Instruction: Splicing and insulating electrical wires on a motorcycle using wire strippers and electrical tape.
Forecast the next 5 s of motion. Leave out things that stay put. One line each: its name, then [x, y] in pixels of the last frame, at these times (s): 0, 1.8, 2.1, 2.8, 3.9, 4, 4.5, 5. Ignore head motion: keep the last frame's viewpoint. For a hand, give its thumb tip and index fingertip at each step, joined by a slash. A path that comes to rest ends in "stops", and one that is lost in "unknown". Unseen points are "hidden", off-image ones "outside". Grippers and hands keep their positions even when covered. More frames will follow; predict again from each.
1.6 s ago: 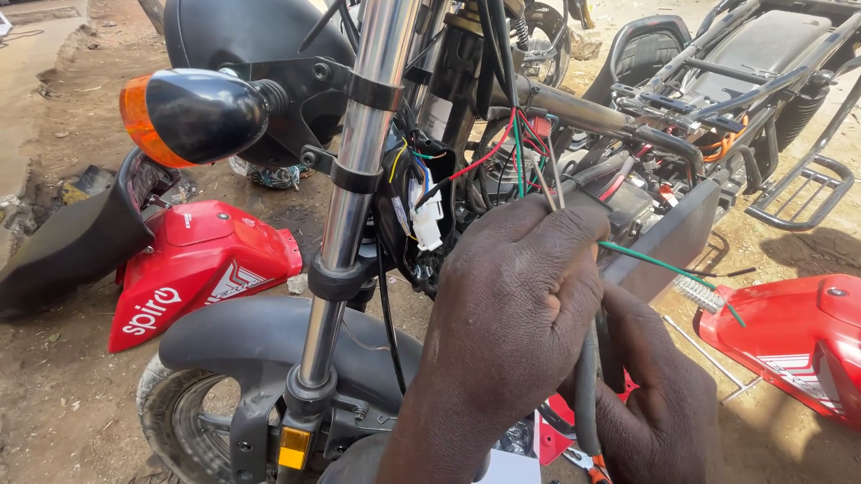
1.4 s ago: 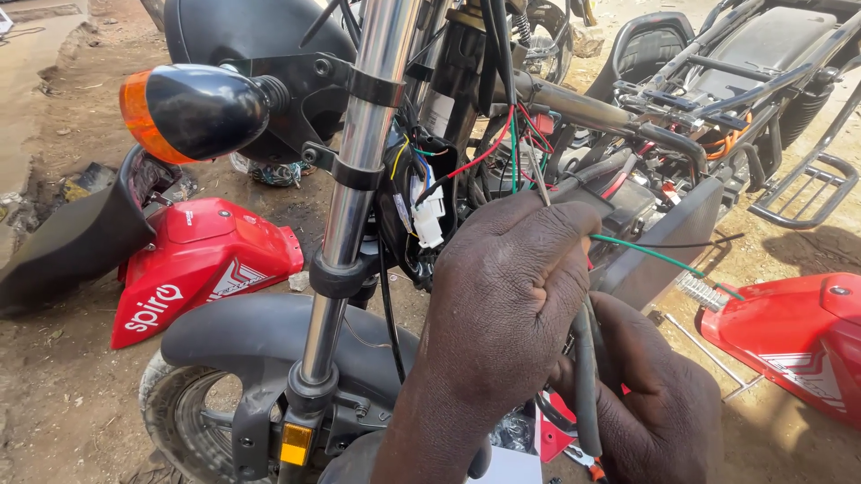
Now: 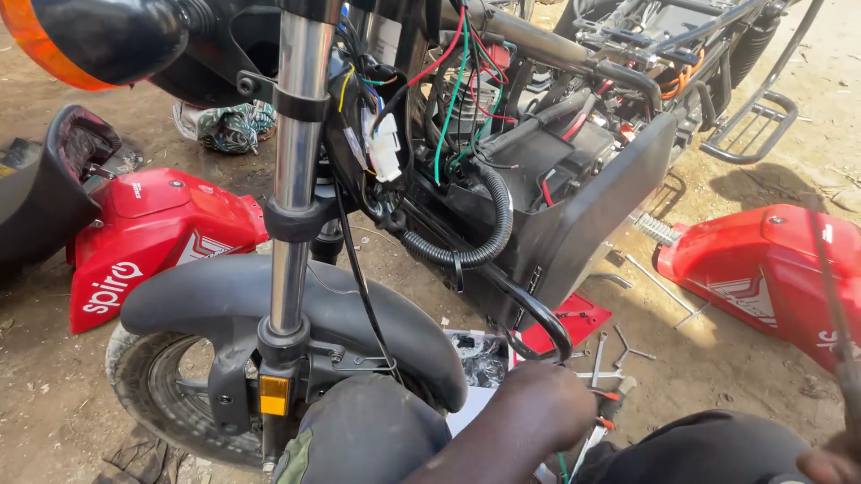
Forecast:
grey-handled scissors: hidden hidden hidden [665, 315] [558, 200] [564, 203] [629, 161] [560, 183]
green wire: [453, 101] [453, 101] [460, 81] [457, 8] stops
left hand: [559, 426]/[560, 421] [606, 259]/[658, 233] [473, 179]/[511, 126] [488, 83]/[506, 76] [488, 104]/[509, 98] [491, 106]/[503, 103] [510, 4]/outside [507, 55]/[520, 59]

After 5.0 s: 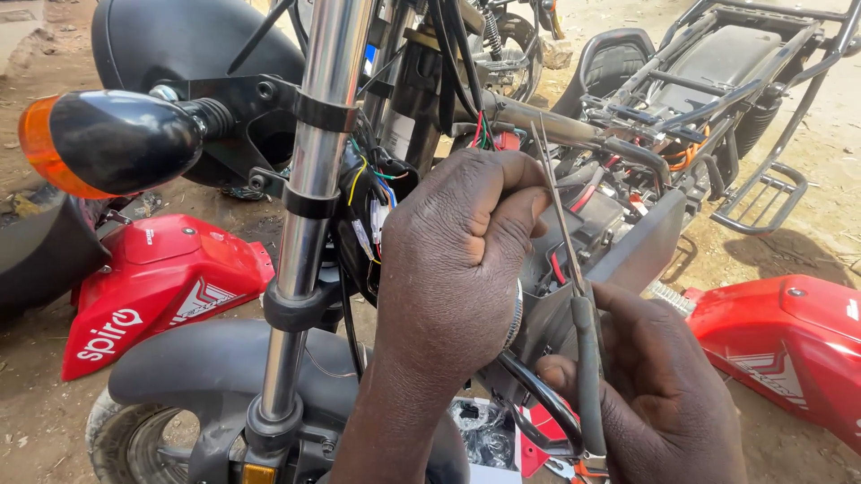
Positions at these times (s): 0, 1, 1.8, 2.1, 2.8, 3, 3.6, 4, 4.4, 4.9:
grey-handled scissors: [583, 296] [579, 306] [577, 310] [574, 309] [585, 305] [585, 306] [588, 310] [583, 312] [589, 311] [577, 317]
left hand: [533, 191]/[547, 196] [546, 200]/[545, 221] [520, 216]/[523, 223] [529, 204]/[530, 215] [538, 198]/[545, 216] [532, 201]/[531, 231] [534, 204]/[549, 212] [527, 209]/[526, 238] [575, 273]/[528, 242] [568, 260]/[507, 260]
right hand: [544, 370]/[575, 289] [546, 368]/[582, 288] [547, 378]/[582, 294] [538, 388]/[562, 299] [554, 373]/[586, 293] [557, 373]/[587, 296] [560, 388]/[580, 306] [554, 392]/[576, 312] [569, 389]/[579, 309] [570, 404]/[561, 322]

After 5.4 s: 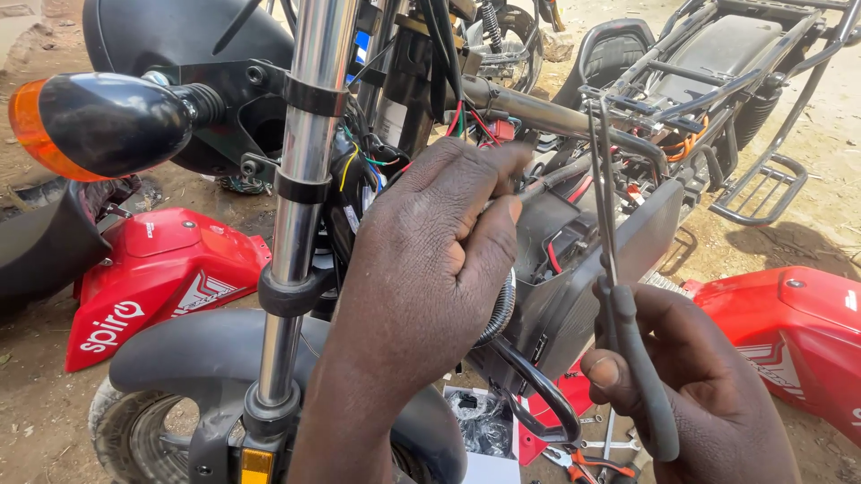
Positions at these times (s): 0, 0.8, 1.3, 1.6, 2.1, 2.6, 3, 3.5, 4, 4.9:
grey-handled scissors: [616, 292] [623, 308] [573, 317] [558, 321] [581, 310] [571, 307] [563, 311] [555, 316] stops
green wire: [463, 124] [463, 124] [482, 202] [471, 133] [488, 186] [526, 192] [526, 194] [522, 195] [518, 195] [507, 193]
left hand: [508, 201]/[531, 161] [378, 270]/[394, 267] [425, 288]/[456, 282] [455, 186]/[461, 172] [455, 202]/[473, 115] [489, 212]/[455, 72] [495, 210]/[469, 86] [490, 206]/[474, 91] [483, 208]/[471, 89] [468, 214]/[444, 61]
right hand: [593, 371]/[599, 295] [605, 399]/[602, 316] [554, 431]/[563, 324] [543, 415]/[544, 332] [564, 412]/[566, 313] [548, 399]/[556, 307] [538, 397]/[547, 304] [529, 390]/[531, 295] [528, 385]/[552, 293] [527, 391]/[547, 299]

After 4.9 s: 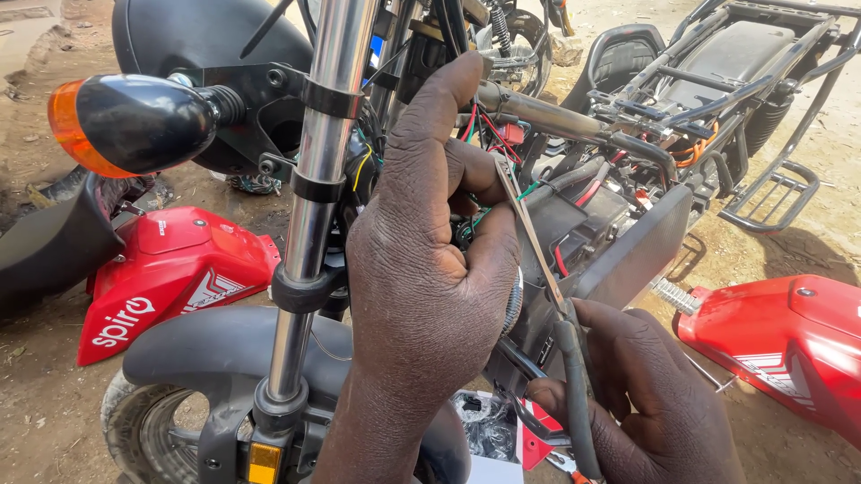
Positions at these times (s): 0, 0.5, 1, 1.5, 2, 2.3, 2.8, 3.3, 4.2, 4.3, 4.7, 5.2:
grey-handled scissors: [565, 317] [565, 310] [565, 313] [582, 307] [594, 306] [596, 307] [632, 284] [599, 321] [581, 311] [602, 310] [597, 316] [588, 321]
green wire: [522, 195] [517, 192] [524, 196] [533, 185] [544, 186] [543, 190] [516, 194] [533, 191] [519, 195] [510, 219] [521, 188] [526, 185]
left hand: [484, 215]/[465, 67] [486, 212]/[451, 56] [491, 210]/[461, 64] [514, 190]/[481, 132] [532, 213]/[502, 242] [535, 232]/[515, 238] [551, 217]/[487, 238] [497, 202]/[475, 244] [539, 218]/[495, 246] [538, 215]/[475, 250] [509, 198]/[517, 214] [503, 189]/[517, 217]
right hand: [537, 391]/[558, 301] [542, 378]/[569, 301] [538, 383]/[557, 300] [556, 377]/[587, 298] [572, 374]/[597, 289] [577, 375]/[585, 292] [624, 353]/[619, 284] [573, 402]/[589, 315] [566, 400]/[576, 312] [572, 376]/[585, 307] [593, 403]/[591, 315] [575, 413]/[577, 315]

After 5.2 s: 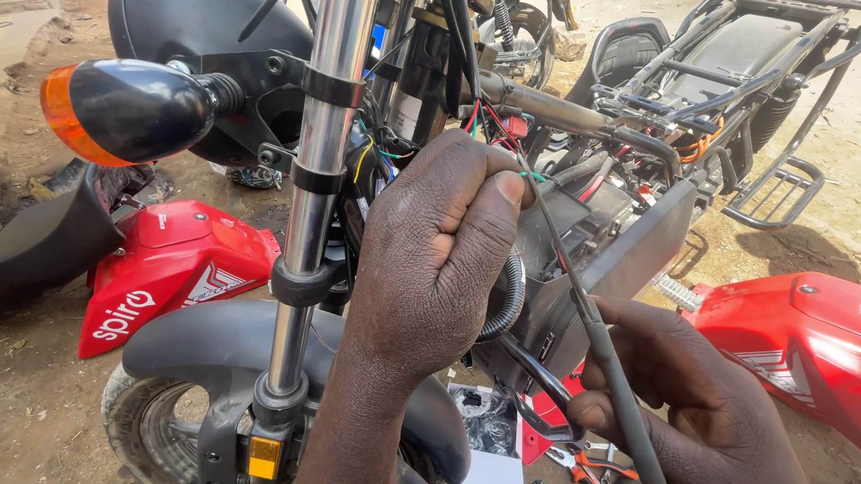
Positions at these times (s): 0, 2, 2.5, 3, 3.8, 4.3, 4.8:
green wire: [530, 175] [488, 152] [479, 174] [510, 159] [521, 166] [528, 168] [534, 173]
thin black wire: hidden [515, 189] [515, 189] [530, 160] [529, 167] [535, 169] [541, 173]
left hand: [506, 179]/[520, 208] [459, 198]/[506, 175] [406, 203]/[449, 199] [506, 216]/[533, 205] [536, 231]/[556, 223] [551, 235]/[569, 225] [552, 243]/[575, 244]

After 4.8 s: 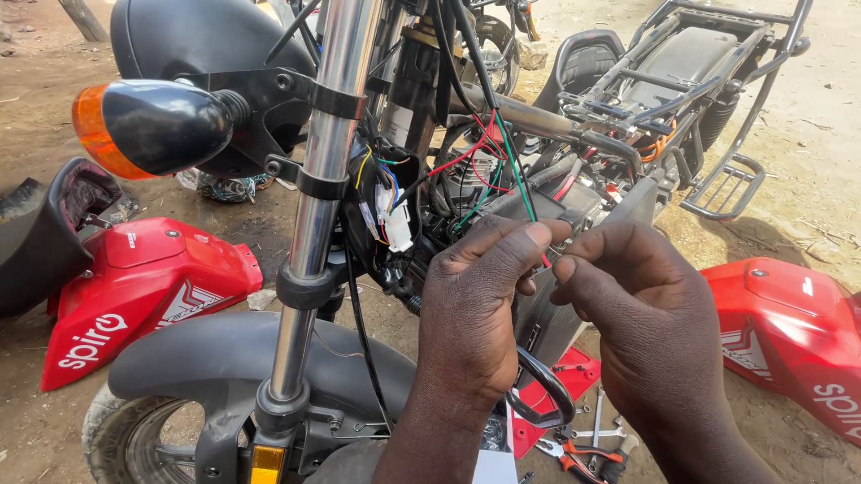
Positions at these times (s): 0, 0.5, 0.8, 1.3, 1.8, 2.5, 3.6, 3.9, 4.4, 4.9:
left hand: [537, 234]/[558, 234] [539, 233]/[556, 227] [544, 235]/[556, 223] [537, 237]/[550, 232] [551, 231]/[551, 237] [552, 236]/[562, 234] [542, 240]/[539, 243] [550, 238]/[546, 247] [549, 238]/[552, 242] [533, 238]/[526, 249]
right hand: [561, 265]/[578, 258] [553, 249]/[561, 242] [562, 247]/[562, 255] [546, 261]/[562, 248] [572, 249]/[572, 258] [576, 249]/[577, 263] [560, 254]/[557, 258] [583, 272]/[567, 265] [569, 258]/[567, 260] [561, 276]/[570, 225]

